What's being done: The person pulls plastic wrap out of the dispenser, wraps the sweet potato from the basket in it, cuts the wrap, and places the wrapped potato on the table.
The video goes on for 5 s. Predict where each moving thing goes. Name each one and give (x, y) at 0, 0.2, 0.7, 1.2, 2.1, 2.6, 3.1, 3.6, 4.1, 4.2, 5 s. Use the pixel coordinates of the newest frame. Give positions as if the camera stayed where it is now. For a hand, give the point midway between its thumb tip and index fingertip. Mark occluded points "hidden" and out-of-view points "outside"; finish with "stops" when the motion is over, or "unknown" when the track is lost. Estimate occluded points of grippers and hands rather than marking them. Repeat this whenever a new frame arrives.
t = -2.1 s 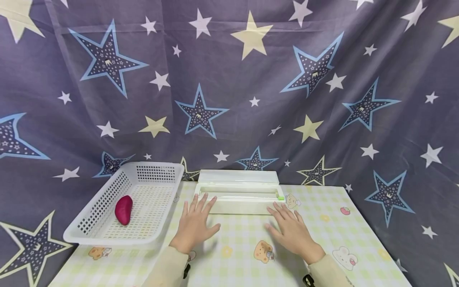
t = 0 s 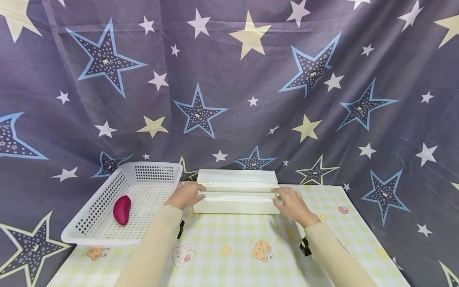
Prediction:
right hand: (266, 194) (265, 193) (264, 194) (263, 195) (264, 195) (260, 193) (261, 196) (255, 194) (258, 195) (258, 195) (258, 189)

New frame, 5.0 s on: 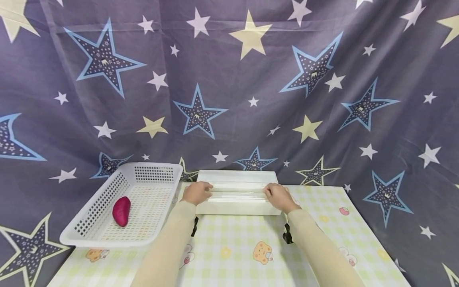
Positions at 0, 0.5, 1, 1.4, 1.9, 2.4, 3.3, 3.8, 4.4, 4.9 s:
left hand: (207, 190) (204, 191) (204, 191) (204, 191) (204, 191) (204, 190) (201, 195) (199, 190) (199, 186) (198, 183)
right hand: (258, 190) (258, 189) (259, 188) (261, 188) (265, 195) (266, 191) (267, 189) (268, 188) (269, 185) (270, 183)

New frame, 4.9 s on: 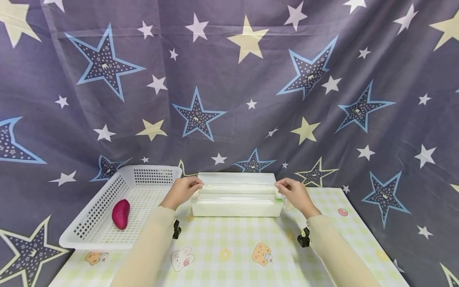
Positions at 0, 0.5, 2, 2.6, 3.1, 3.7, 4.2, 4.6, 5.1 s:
clear plastic wrap sheet: (239, 187) (239, 184) (239, 181) (240, 179) stops
left hand: (198, 185) (198, 181) (196, 175) (195, 171) (195, 171) (194, 170) (193, 168) stops
right hand: (269, 184) (271, 180) (274, 175) (276, 172) (277, 171) (278, 171) (280, 168) stops

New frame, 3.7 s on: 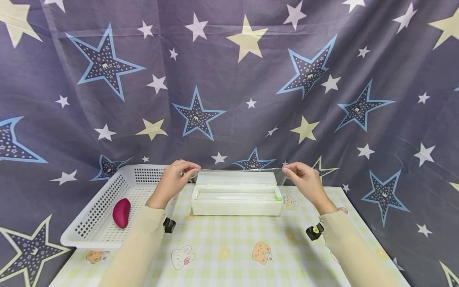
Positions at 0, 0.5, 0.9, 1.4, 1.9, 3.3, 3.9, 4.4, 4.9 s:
left hand: (194, 169) (193, 167) (192, 166) (191, 164) (191, 163) (189, 163) (188, 161) stops
right hand: (278, 170) (279, 167) (280, 166) (282, 165) (283, 164) (285, 162) (288, 161) stops

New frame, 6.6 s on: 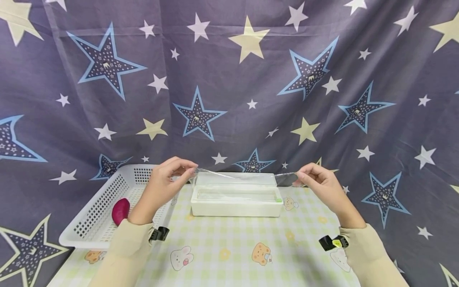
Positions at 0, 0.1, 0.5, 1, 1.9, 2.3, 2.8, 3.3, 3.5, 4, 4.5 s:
clear plastic wrap sheet: (242, 181) (243, 182) (242, 189) (242, 199) (242, 213) (241, 222) (240, 228) (239, 231) (239, 232) stops
left hand: (190, 169) (190, 170) (193, 178) (194, 194) (197, 209) (198, 220) (197, 231) (197, 242) (196, 248) (196, 254) (195, 257)
right hand: (292, 176) (291, 177) (289, 183) (286, 195) (281, 212) (277, 222) (273, 234) (275, 245) (275, 248) (273, 251) (271, 254)

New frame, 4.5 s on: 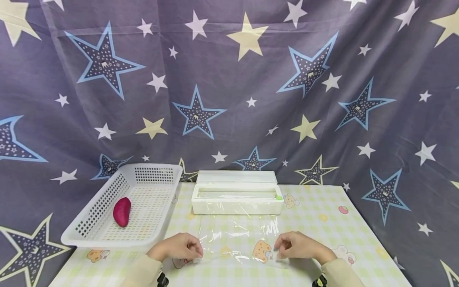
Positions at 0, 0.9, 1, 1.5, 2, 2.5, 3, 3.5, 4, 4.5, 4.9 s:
left hand: (196, 255) (189, 258) (189, 259) (194, 244) (194, 205) (198, 206) (194, 211) (191, 207) (193, 201) (185, 191) (171, 184)
right hand: (271, 251) (273, 257) (274, 258) (271, 244) (269, 240) (270, 240) (269, 244) (271, 245) (270, 234) (268, 230) (263, 229)

